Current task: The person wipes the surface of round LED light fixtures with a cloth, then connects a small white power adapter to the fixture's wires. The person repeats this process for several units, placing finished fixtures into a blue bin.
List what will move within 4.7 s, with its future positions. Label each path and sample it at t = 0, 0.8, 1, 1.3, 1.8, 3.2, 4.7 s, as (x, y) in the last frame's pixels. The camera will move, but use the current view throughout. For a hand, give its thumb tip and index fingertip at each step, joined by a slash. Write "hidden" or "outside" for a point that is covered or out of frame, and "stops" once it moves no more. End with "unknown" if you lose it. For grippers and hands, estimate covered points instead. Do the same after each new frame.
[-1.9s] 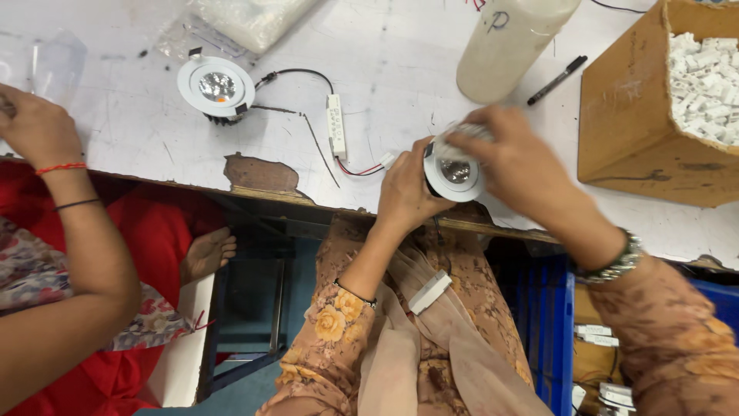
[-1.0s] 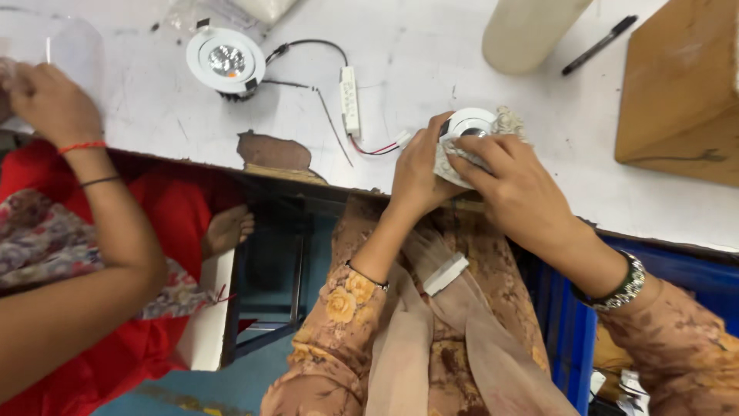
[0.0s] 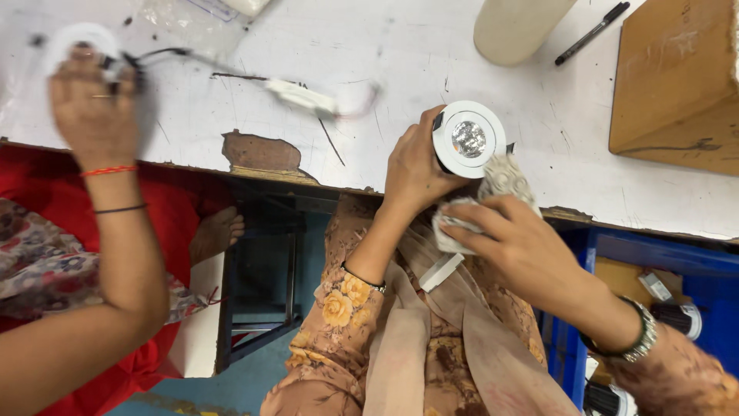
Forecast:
round white LED light fixture: (469, 139) (462, 137) (466, 140) (461, 144) (461, 146) (455, 150) (466, 151)
grey patterned cloth: (487, 199) (498, 167) (497, 152) (503, 138) (467, 125) (484, 152) (486, 149)
left hand: (470, 167)/(445, 110) (472, 173)/(433, 116) (474, 175)/(429, 119) (474, 181)/(441, 110) (467, 184)/(443, 110) (462, 186)/(441, 111) (468, 188)/(457, 107)
right hand: (482, 258)/(443, 221) (509, 158)/(488, 120) (508, 146)/(479, 111) (517, 139)/(491, 99) (486, 145)/(459, 115) (501, 168)/(464, 157) (497, 163)/(470, 139)

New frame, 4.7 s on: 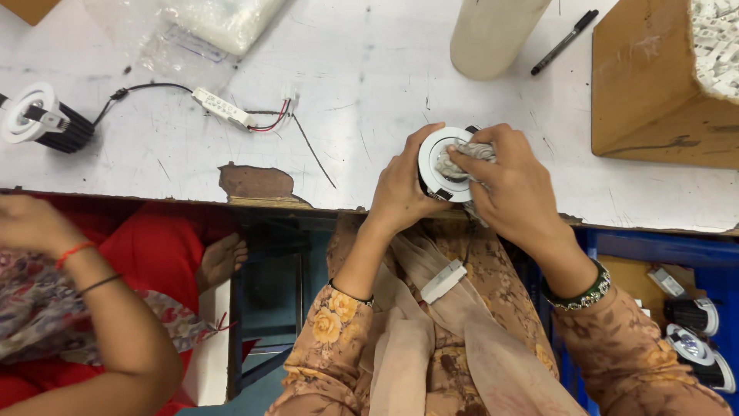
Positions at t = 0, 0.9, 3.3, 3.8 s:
round white LED light fixture: (450, 164) (452, 166) hidden (260, 72)
white power adapter with wires: (443, 281) (443, 281) hidden (358, 66)
grey patterned cloth: (468, 162) (478, 187) (519, 195) (514, 201)
right hand: (480, 174)/(451, 153) (487, 189)/(454, 181) (556, 153)/(560, 162) (548, 164)/(559, 149)

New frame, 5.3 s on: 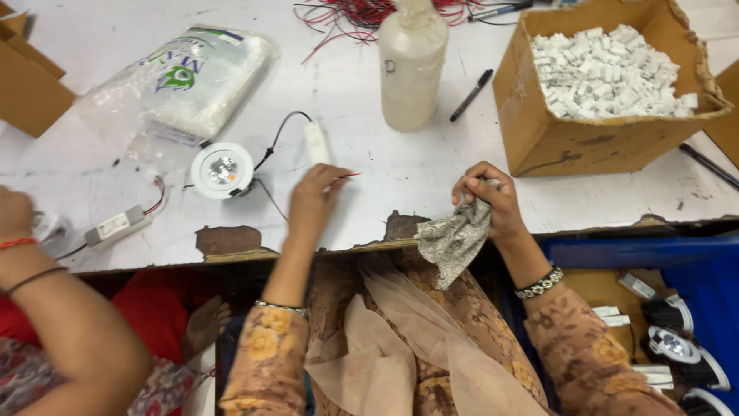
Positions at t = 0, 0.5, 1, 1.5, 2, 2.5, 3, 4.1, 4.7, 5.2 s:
white power adapter with wires: (318, 144) (350, 151) (348, 155) stops
grey patterned cloth: (456, 237) (649, 115) (620, 126) (584, 140) (413, 246) (406, 240) stops
left hand: (346, 180)/(349, 172) (350, 186)/(352, 178) (351, 188)/(354, 183) (356, 192)/(357, 184) (358, 193)/(357, 188) (363, 201)/(362, 193) (371, 205)/(367, 199) (356, 193)/(356, 183) (368, 201)/(365, 196) (370, 203)/(365, 198)
right hand: (473, 182)/(473, 187) (598, 56)/(606, 40) (573, 69)/(587, 58) (547, 102)/(552, 88) (394, 203)/(392, 197) (386, 202)/(386, 196) (384, 206)/(385, 201) (389, 193)/(387, 189) (383, 202)/(383, 195) (381, 205)/(384, 197)

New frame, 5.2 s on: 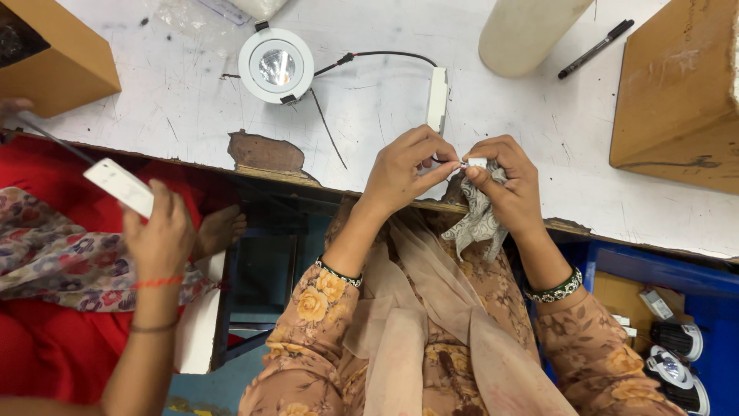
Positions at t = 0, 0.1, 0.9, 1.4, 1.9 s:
white power adapter with wires: (438, 99) (437, 99) (437, 103) (428, 82) (353, 73)
grey patterned cloth: (479, 215) (478, 214) (474, 217) (488, 219) (627, 341)
small white wire connector: (476, 164) (476, 164) (472, 166) (443, 119) hidden
left hand: (456, 164)/(452, 157) (455, 164)/(451, 157) (456, 168)/(451, 162) (430, 129)/(425, 124) (354, 106)/(300, 83)
right hand: (466, 169)/(470, 161) (466, 168)/(471, 161) (465, 169)/(468, 165) (512, 159)/(517, 144) (624, 293)/(629, 281)

